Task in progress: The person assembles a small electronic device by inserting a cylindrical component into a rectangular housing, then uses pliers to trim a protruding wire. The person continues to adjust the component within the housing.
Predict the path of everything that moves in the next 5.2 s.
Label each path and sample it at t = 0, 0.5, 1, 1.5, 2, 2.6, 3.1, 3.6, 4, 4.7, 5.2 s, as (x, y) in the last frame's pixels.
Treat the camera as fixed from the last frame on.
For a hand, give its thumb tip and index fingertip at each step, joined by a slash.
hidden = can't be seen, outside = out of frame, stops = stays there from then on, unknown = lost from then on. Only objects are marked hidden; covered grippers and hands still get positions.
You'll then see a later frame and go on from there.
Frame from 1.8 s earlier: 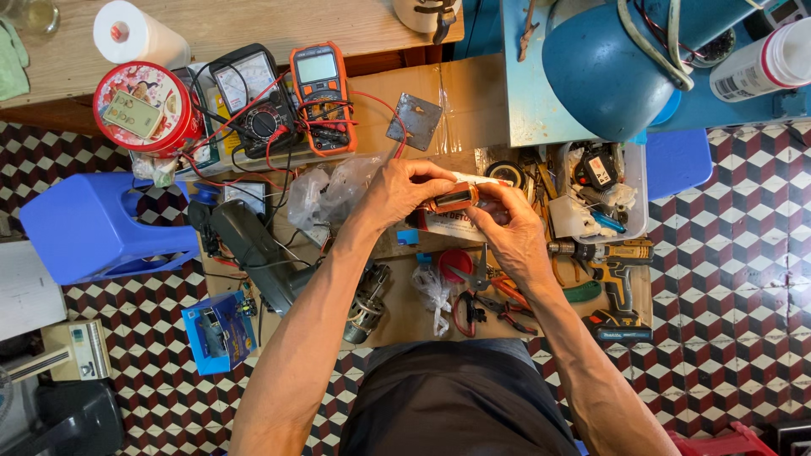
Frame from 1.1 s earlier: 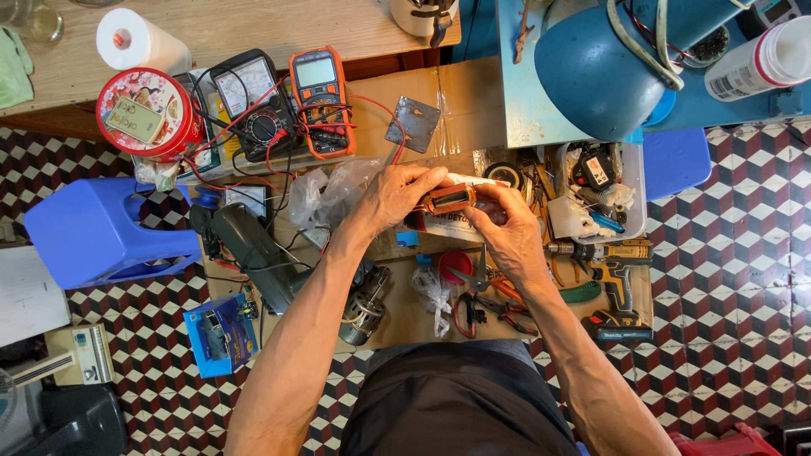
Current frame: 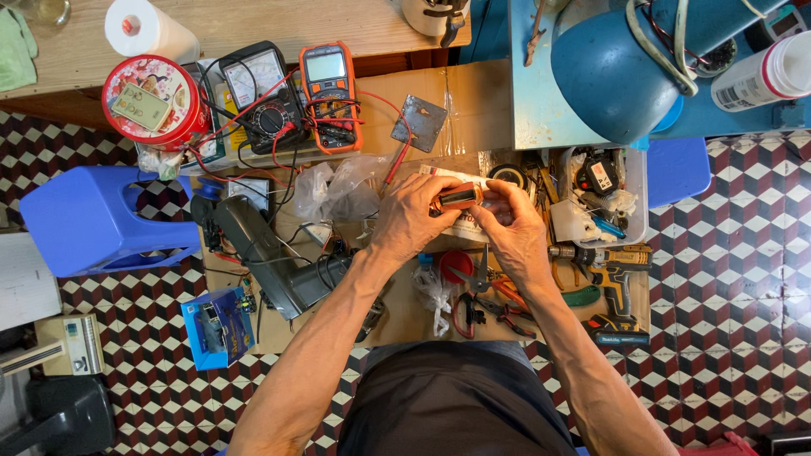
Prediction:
small rectangular copper coil housing: (457, 196) (441, 220) (406, 207) (382, 200) (369, 198) (372, 184) (372, 194) (383, 197) (382, 199) (374, 205) (345, 197)
left hand: (456, 210)/(455, 185) (447, 227)/(445, 202) (407, 221)/(403, 193) (382, 211)/(381, 187) (367, 216)/(368, 188) (371, 198)/(372, 172) (374, 209)/(369, 178) (374, 213)/(369, 201) (374, 217)/(371, 205) (369, 218)/(361, 213) (345, 210)/(335, 203)
right hand: (474, 211)/(486, 184) (459, 230)/(472, 203) (421, 222)/(434, 193) (386, 219)/(376, 200) (385, 220)/(371, 202) (383, 201)/(373, 188) (388, 212)/(379, 197) (400, 220)/(389, 202) (396, 222)/(386, 204) (436, 234)/(439, 225) (400, 216)/(433, 200)

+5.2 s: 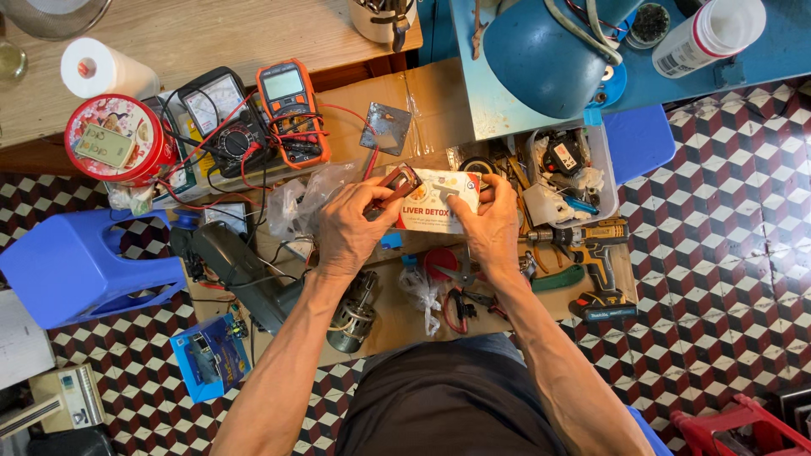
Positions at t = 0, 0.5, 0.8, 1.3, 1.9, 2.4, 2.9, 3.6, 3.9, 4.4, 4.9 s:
small rectangular copper coil housing: (397, 186) (421, 198) (435, 198) (437, 195) (429, 199) (391, 193) (357, 193) (413, 186) (439, 189) (451, 201) (445, 209)
small translucent insulating sheet: hidden (406, 110) (406, 110) (406, 110) (406, 110) (406, 110) (397, 102) (413, 114) (509, 179) (507, 210) (469, 193)
narrow translucent insulating strip: (449, 194) (484, 194) (486, 193) (484, 193) (505, 108) (514, 97) stops
left hand: (398, 201)/(386, 195) (418, 216)/(410, 210) (434, 212)/(425, 206) (436, 211)/(426, 205) (426, 216)/(417, 210) (390, 218)/(376, 207) (365, 213)/(345, 207) (413, 203)/(403, 199) (432, 203)/(422, 201) (443, 221)/(437, 207) (438, 226)/(438, 208)
right hand: (452, 202)/(484, 180) (488, 200)/(492, 195) (490, 200)/(494, 194) (493, 198)/(495, 194) (517, 113)/(511, 114) (431, 121)/(430, 113) (382, 114)/(393, 88) (418, 110)/(416, 107) (509, 178)/(510, 163) (513, 215)/(515, 207) (474, 201)/(473, 188)

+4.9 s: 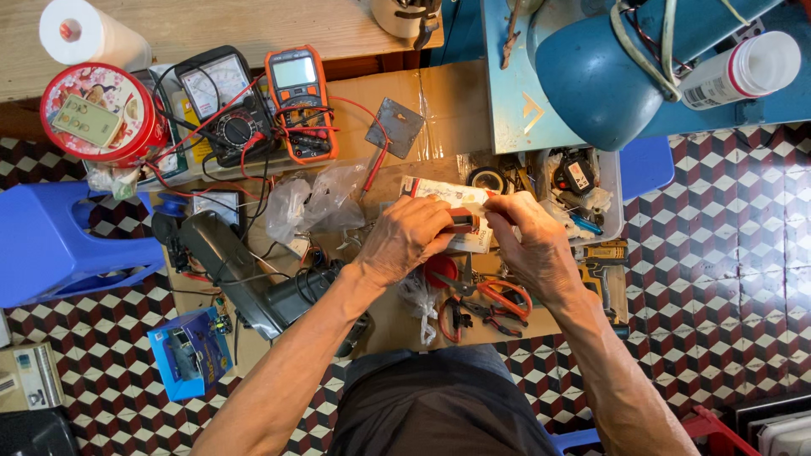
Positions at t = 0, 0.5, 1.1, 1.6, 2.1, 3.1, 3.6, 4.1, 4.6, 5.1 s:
left hand: (450, 239)/(452, 220) (451, 240)/(443, 227) (450, 239)/(449, 224) (451, 239)/(447, 226) (452, 232)/(439, 208) (454, 231)/(440, 203) (454, 232)/(444, 189) (457, 234)/(451, 184) (455, 234)/(451, 198) (454, 236)/(452, 211)
right hand: (491, 217)/(491, 204) (496, 211)/(488, 202) (498, 214)/(495, 207) (476, 221)/(478, 211) (473, 227)/(475, 219) (486, 223)/(463, 198) (469, 215)/(472, 210) (478, 219)/(463, 201) (471, 222)/(466, 210) (465, 217)/(474, 204)

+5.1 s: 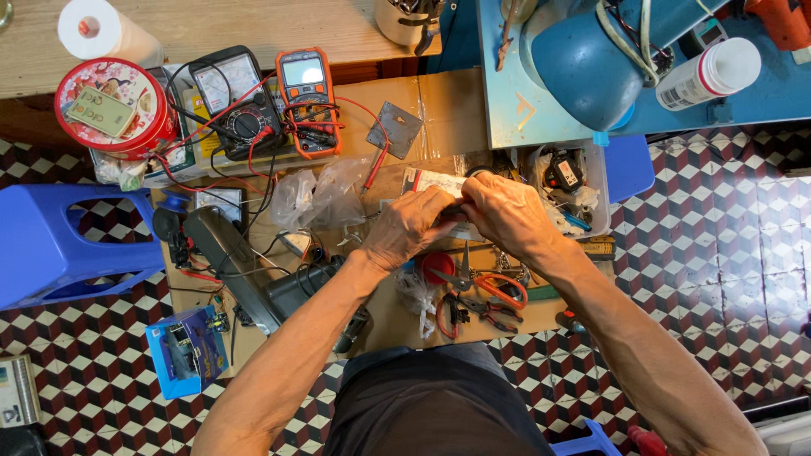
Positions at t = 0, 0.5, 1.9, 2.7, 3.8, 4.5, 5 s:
small rectangular copper coil housing: (455, 209) (455, 210) (455, 207) (457, 213) (455, 208) (447, 193) (453, 193)
narrow translucent insulating strip: (525, 111) (525, 111) (525, 111) (541, 162) hidden hidden hidden
left hand: (453, 225)/(450, 200) (454, 227)/(455, 210) (450, 223)/(451, 207) (450, 232)/(449, 217) (447, 228)/(450, 216) (446, 211)/(445, 199) (450, 220)/(449, 190)
right hand: (463, 207)/(471, 195) (460, 209)/(472, 199) (536, 113)/(540, 104) (552, 168)/(549, 168) (553, 101)/(548, 93) (443, 298)/(442, 308) (341, 201)/(338, 186)

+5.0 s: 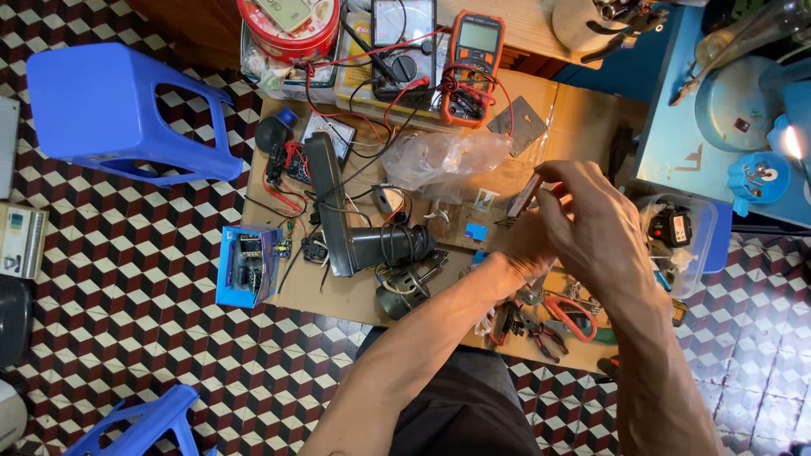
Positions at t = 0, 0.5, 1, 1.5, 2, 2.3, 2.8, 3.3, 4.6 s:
narrow translucent insulating strip: hidden hidden hidden hidden hidden hidden hidden (682, 278) (679, 232)
left hand: (579, 243)/(593, 214) (575, 231)/(573, 230) (569, 241)/(575, 235) (572, 245)/(577, 235) (577, 232)/(578, 229) (579, 237)/(579, 232) (582, 240)/(579, 238) (589, 249)/(590, 239) (589, 248)/(593, 236)
right hand: (539, 190)/(537, 173) (493, 319)/(494, 337) (479, 215)/(489, 179) (476, 219)/(485, 201) (477, 210)/(483, 196) (480, 211)/(486, 199) (478, 281)/(475, 270) (673, 289)/(663, 285) (689, 240)/(681, 236)

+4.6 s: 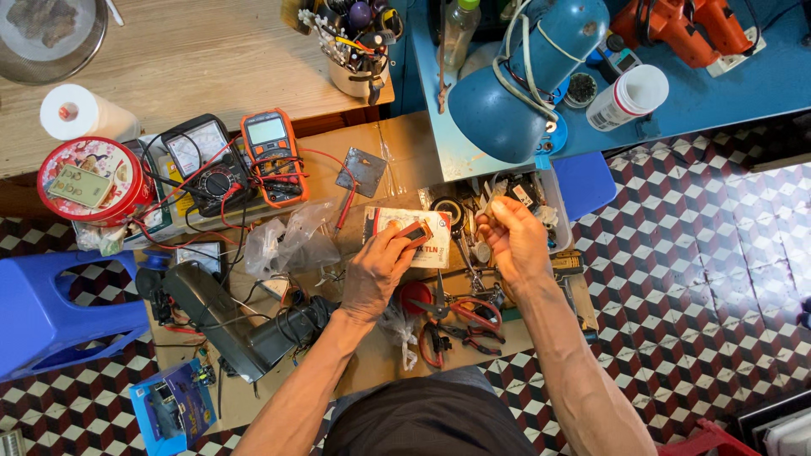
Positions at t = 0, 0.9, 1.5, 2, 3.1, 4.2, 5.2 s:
small rectangular copper coil housing: (413, 234) (418, 219) (420, 209) (422, 209) hidden (420, 233) (421, 229)
crumpled clear plastic bag: (291, 243) (291, 243) (273, 235) (276, 239) (537, 401) (583, 220) (603, 206)
narrow translucent insulating strip: (489, 199) (468, 136) (468, 136) (468, 136) hidden hidden hidden
left hand: (411, 252)/(407, 241) (410, 243)/(406, 224) (432, 236)/(420, 217) (425, 233)/(415, 224) (424, 257)/(420, 250) (418, 248)/(415, 238) (418, 247)/(414, 236)
right hand: (496, 203)/(492, 201) (320, 220)/(308, 213) (289, 237)/(289, 230) (292, 214)/(292, 185) (650, 393)/(632, 359) (619, 219)/(610, 216) (640, 249)/(649, 236)

